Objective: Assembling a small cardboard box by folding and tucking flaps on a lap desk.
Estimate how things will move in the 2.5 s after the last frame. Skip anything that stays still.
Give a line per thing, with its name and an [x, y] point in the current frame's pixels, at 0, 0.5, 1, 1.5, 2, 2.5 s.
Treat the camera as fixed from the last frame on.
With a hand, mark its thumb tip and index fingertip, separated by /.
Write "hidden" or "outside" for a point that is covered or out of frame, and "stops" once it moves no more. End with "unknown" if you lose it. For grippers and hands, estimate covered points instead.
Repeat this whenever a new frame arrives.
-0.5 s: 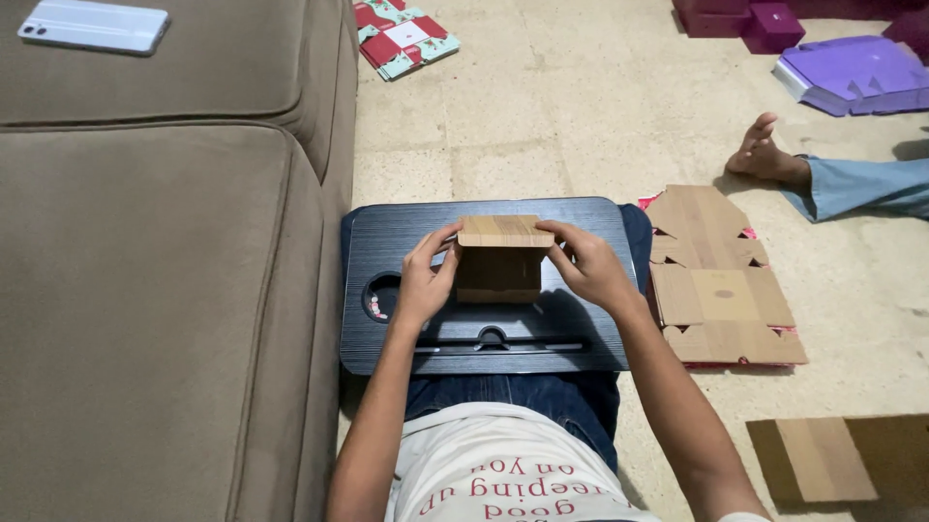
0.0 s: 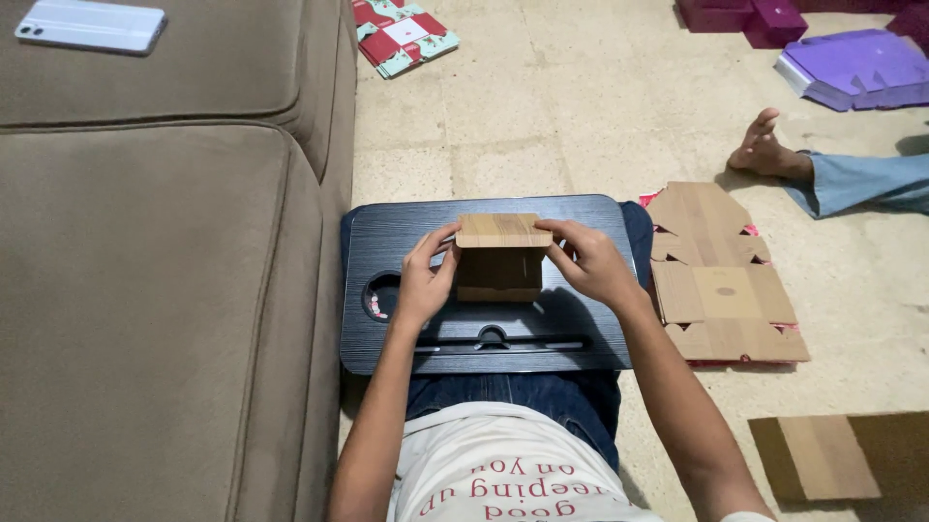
left hand: [454, 247]/[459, 224] [455, 253]/[460, 230] [457, 254]/[461, 230] [458, 255]/[463, 231] [458, 258]/[464, 234] [455, 279]/[465, 250]
right hand: [547, 242]/[537, 222] [548, 244]/[537, 222] [549, 242]/[536, 223] [550, 241]/[537, 220] [552, 243]/[540, 222] [541, 290]/[536, 245]

